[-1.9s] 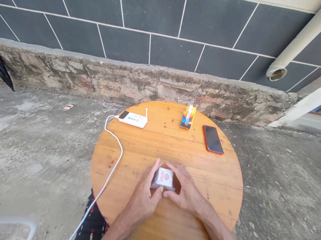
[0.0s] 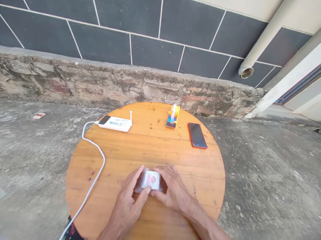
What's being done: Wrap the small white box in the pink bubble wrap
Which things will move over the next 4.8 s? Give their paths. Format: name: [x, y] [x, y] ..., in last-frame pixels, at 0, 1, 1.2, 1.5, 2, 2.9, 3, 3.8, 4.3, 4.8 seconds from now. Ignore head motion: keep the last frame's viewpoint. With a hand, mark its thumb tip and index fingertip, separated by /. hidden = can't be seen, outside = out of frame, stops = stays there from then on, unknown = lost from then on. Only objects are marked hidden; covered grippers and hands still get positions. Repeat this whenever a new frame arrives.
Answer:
small white box with red logo: [151, 180] [153, 177] [153, 177] [153, 177] [153, 177] [149, 185] [149, 186] [149, 183] [150, 183] [148, 185]
left hand: [146, 186]/[143, 168] [146, 185]/[145, 169] [146, 185]/[145, 168] [142, 185]/[143, 169] [141, 183]/[144, 172] [147, 187]/[137, 164] stops
right hand: [153, 192]/[152, 172] [156, 188]/[155, 165] [156, 188]/[155, 165] [161, 185]/[161, 162] [166, 172]/[163, 169] [157, 188]/[149, 174] [157, 187]/[151, 172] [156, 186]/[155, 167] [156, 187]/[154, 168] [153, 190]/[152, 170]

